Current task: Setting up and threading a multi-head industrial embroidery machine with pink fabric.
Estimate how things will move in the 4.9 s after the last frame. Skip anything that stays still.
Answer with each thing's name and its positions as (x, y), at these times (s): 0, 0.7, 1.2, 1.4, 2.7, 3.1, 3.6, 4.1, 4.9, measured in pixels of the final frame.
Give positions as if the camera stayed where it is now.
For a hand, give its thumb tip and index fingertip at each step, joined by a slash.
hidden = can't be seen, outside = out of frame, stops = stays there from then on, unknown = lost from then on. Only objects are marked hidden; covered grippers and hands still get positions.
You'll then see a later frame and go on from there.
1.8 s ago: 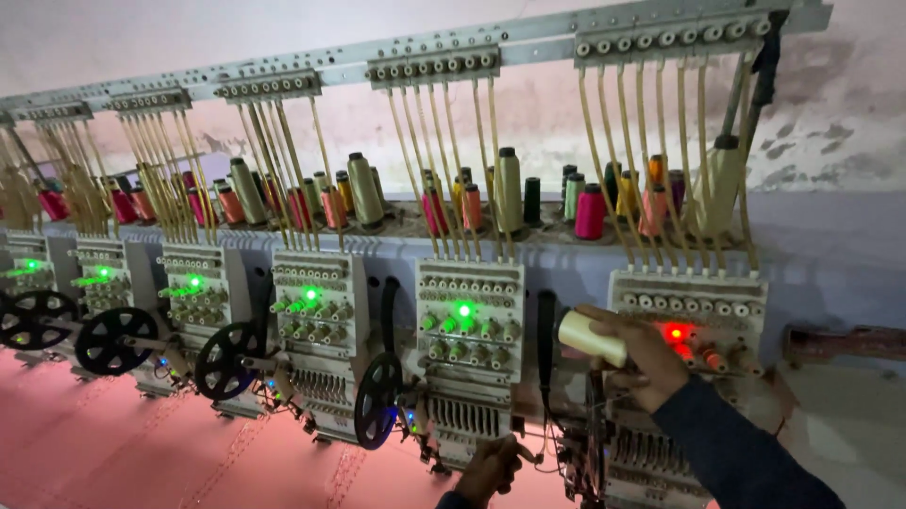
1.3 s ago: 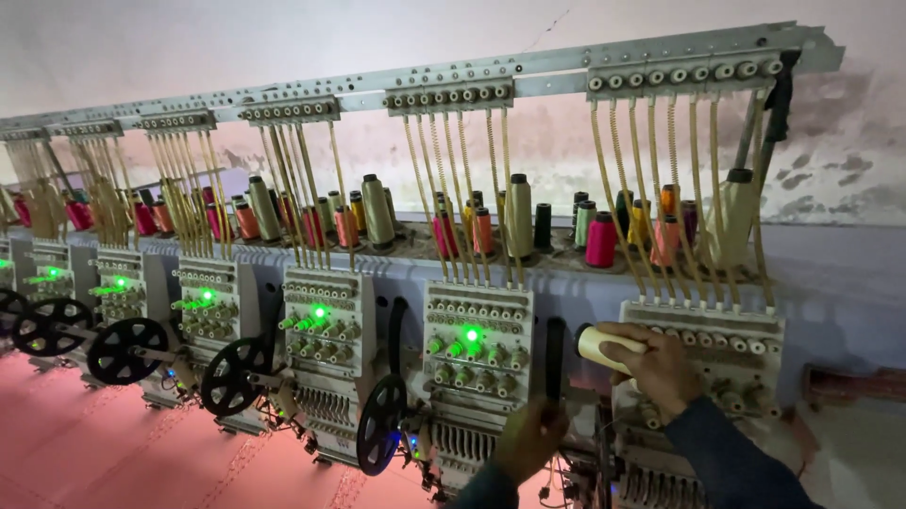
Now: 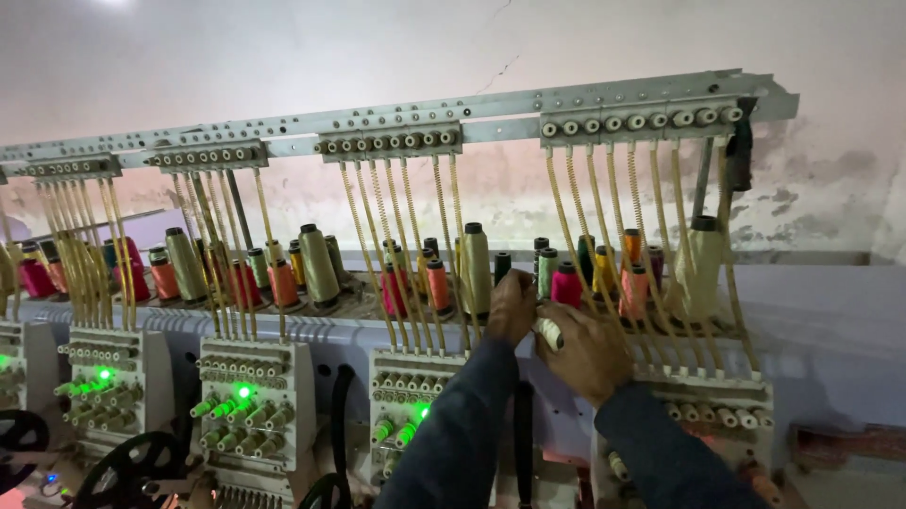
cream thread spool: (549, 334) (543, 327) (542, 336) (543, 340) (539, 307) (530, 275) (528, 239) (530, 248) (535, 264)
nearly empty black thread cone: (539, 253) (540, 245) (537, 242) (539, 244) (493, 340) (440, 365) (453, 374) (471, 379) (472, 384)
left hand: (530, 287)/(529, 281) (546, 237)/(528, 244) (533, 229)/(545, 234) (530, 225)/(539, 225) (512, 329)/(493, 322) (458, 360)/(463, 337) (464, 368)/(461, 347) (482, 376)/(485, 360) (500, 388)/(495, 381)
right hand: (533, 332)/(537, 312) (531, 336)/(531, 304) (542, 349)/(535, 312) (560, 339)/(537, 319) (519, 308)/(546, 296) (515, 287)/(539, 263) (517, 250)/(530, 230) (533, 254)/(541, 233) (523, 289)/(531, 290)

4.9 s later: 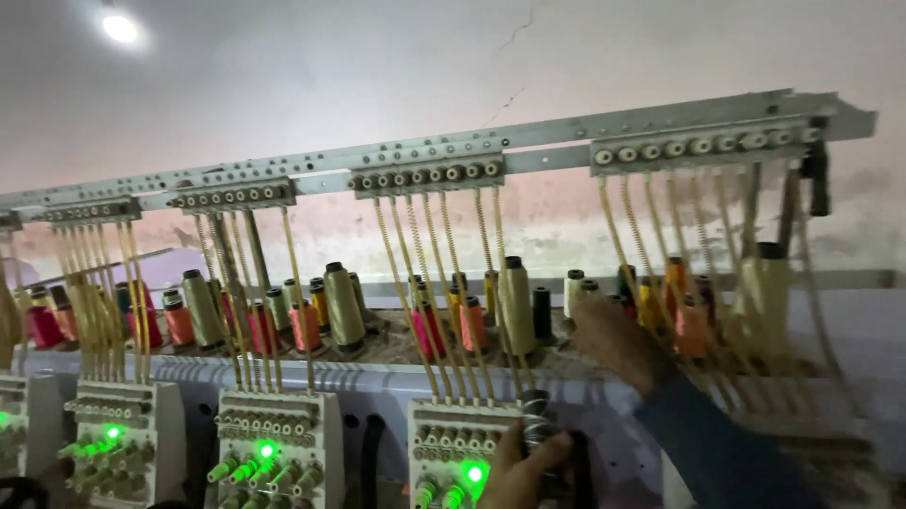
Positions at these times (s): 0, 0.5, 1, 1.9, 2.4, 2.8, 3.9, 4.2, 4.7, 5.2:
nearly empty black thread cone: (538, 431) (553, 466) outside (822, 458) (835, 411) (847, 365) (575, 369) (572, 361) (605, 393) (712, 461)
left hand: (566, 435)/(556, 426) outside/(583, 455) (586, 433)/(604, 462) (545, 431)/(552, 442) (523, 441)/(554, 454) (546, 454)/(574, 471) (568, 410)/(571, 402) (561, 376)/(564, 369) (571, 353)/(590, 380) (520, 381)/(529, 388)
right hand: (568, 322)/(576, 323) (631, 477)/(595, 458) outside (873, 448)/(845, 471) (869, 405)/(901, 412) (866, 378)/outside (567, 388)/(533, 332) (573, 365)/(544, 314) (587, 347)/(553, 306) (730, 411)/(745, 427)

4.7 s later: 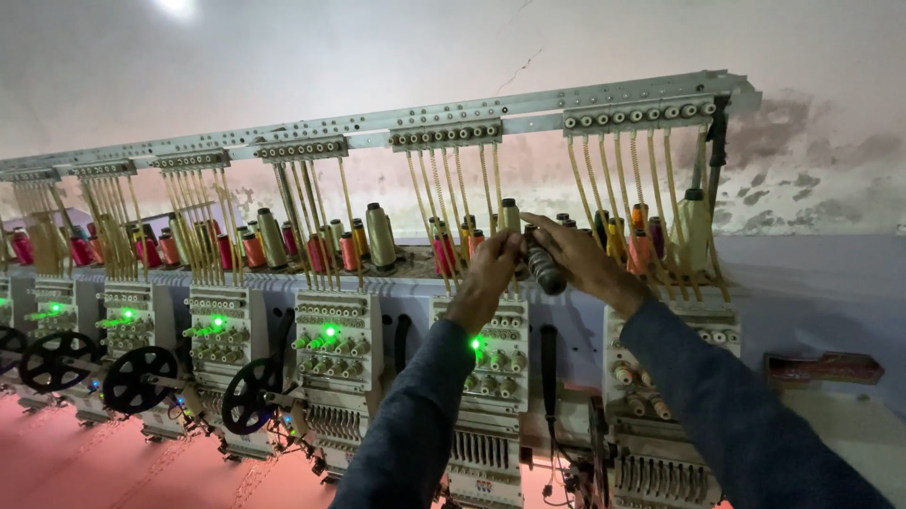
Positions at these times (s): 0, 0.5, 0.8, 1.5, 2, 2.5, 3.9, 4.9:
nearly empty black thread cone: (545, 264) (586, 283) (617, 341) (647, 326) (649, 330) (782, 374) (581, 468) (599, 418)
left hand: (525, 239)/(537, 256) (499, 266)/(504, 270) (498, 266)/(505, 270) (492, 287)/(500, 290) (491, 276)/(495, 283) (423, 319)/(427, 320) (545, 494)/outside (554, 371)/(559, 380)
right hand: (535, 236)/(518, 214) (599, 258)/(603, 265) (576, 343)/(598, 351) (629, 273)/(643, 295) (637, 287)/(647, 303) (813, 338)/(819, 367) (540, 439)/(552, 444) (563, 411)/(580, 389)

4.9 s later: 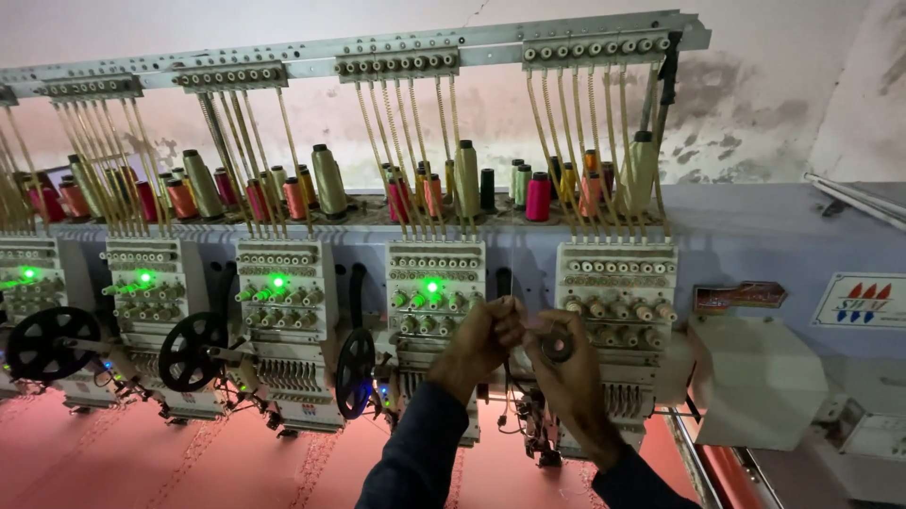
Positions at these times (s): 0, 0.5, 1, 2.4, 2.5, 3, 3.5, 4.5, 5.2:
nearly empty black thread cone: (556, 344) (530, 337) (525, 346) (507, 479) (507, 483) outside stops
left hand: (513, 306)/(519, 313) (503, 302)/(511, 306) (497, 307)/(505, 298) (470, 481)/(484, 483) (470, 488)/(485, 487) outside outside (547, 471)/(548, 469) (554, 474)/(564, 485)
right hand: (523, 338)/(538, 318) (521, 304)/(529, 311) (491, 330)/(502, 327) (493, 478)/(502, 467) (493, 484)/(502, 474) outside outside (565, 444)/(569, 442) outside/(565, 502)

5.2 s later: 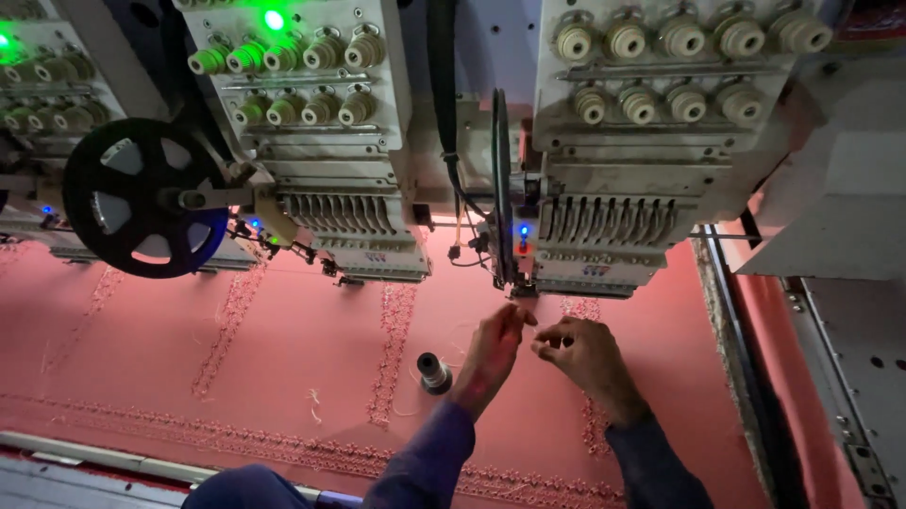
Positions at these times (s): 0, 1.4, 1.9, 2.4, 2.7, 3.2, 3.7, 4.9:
left hand: (521, 309)/(533, 321) (531, 342)/(537, 342) (544, 309)/(544, 303) (581, 409)/(558, 406) (543, 306)/(548, 304) (518, 398)/(529, 394) (533, 386)/(559, 379) (527, 323)/(536, 328)
right hand: (531, 348)/(534, 339) (552, 299)/(536, 288) (552, 325)/(551, 284) (569, 287)/(539, 297) (567, 341)/(549, 353) (572, 312)/(548, 314) (569, 305)/(547, 291) (579, 314)/(556, 300)

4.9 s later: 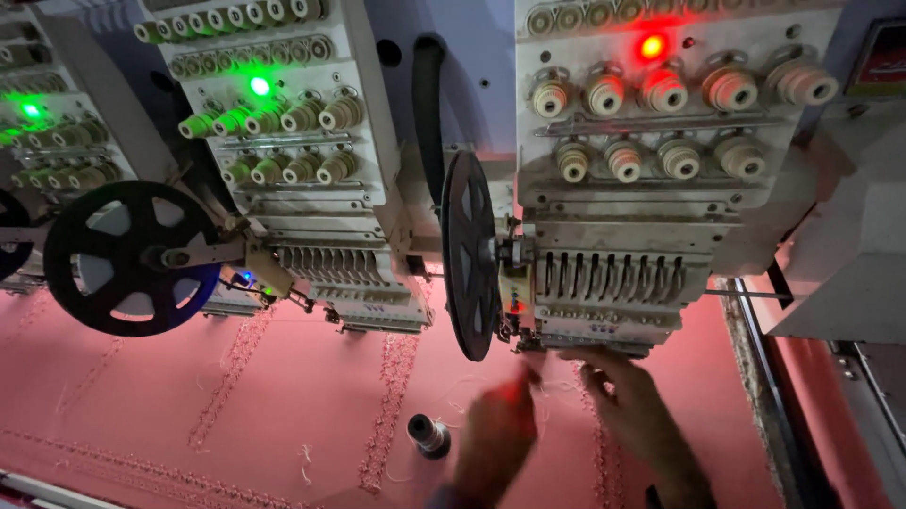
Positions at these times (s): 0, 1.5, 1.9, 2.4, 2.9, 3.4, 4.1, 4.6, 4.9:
left hand: (525, 383)/(536, 387) (568, 498)/(557, 494) (524, 383)/(548, 395) (526, 356)/(540, 350) (505, 395)/(523, 391) (520, 374)/(547, 383) (511, 386)/(547, 383) (510, 393)/(545, 386) (513, 385)/(545, 389)
right hand: (584, 374)/(558, 356) (570, 370)/(547, 356) (585, 373)/(563, 361) (562, 417)/(542, 420) (576, 314)/(562, 293) (553, 203)/(553, 159) (498, 127)/(545, 133) (490, 126)/(539, 116) (489, 135)/(545, 116)

